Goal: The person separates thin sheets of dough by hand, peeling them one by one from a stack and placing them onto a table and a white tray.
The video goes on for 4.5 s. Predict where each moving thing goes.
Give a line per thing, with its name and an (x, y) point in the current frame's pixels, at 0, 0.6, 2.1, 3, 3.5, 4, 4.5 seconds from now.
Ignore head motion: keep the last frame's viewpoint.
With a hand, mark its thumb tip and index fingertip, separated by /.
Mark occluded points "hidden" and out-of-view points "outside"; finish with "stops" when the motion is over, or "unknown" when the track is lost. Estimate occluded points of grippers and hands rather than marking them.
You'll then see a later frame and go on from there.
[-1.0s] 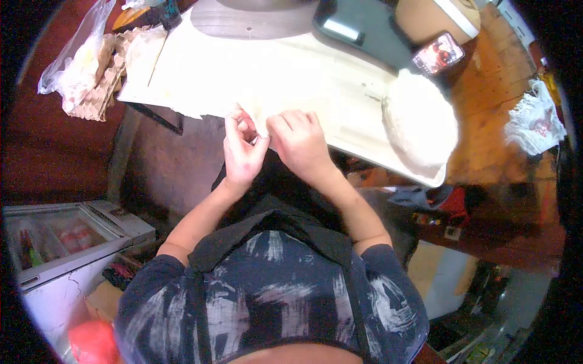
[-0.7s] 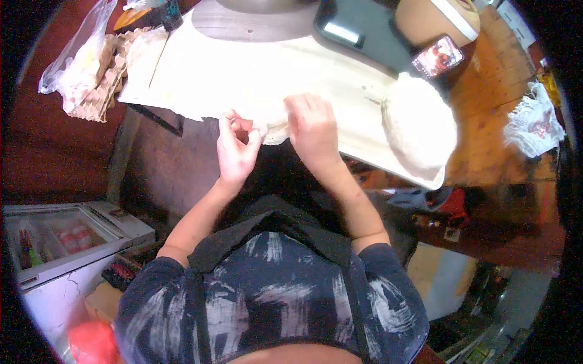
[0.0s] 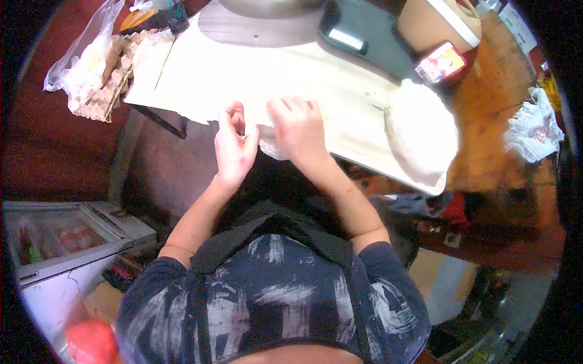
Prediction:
thin translucent dough sheet: (267, 132) (272, 130) (269, 126) (272, 128) (269, 121) (275, 118) (277, 122)
left hand: (249, 124)/(236, 101) (259, 110)/(249, 88) (251, 102)/(248, 85) (249, 107)/(254, 92) (251, 100)/(256, 74) (244, 95)/(247, 76) (257, 99)/(262, 81)
right hand: (271, 115)/(275, 109) (294, 120)/(288, 103) (279, 99)/(275, 93) (274, 98)/(274, 87) (277, 95)/(278, 88) (303, 91)/(302, 79) (283, 84)/(289, 74)

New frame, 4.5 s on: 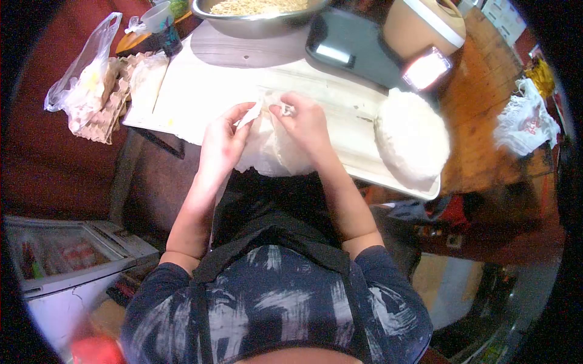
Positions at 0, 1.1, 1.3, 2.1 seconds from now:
thin translucent dough sheet: (269, 141) (276, 134) (281, 138) (261, 159)
left hand: (249, 121)/(253, 103) (255, 105)/(252, 98) (265, 117)/(243, 88) (266, 136)/(263, 110)
right hand: (273, 105)/(278, 94) (287, 102)/(287, 99) (282, 105)/(279, 100) (256, 125)/(252, 118)

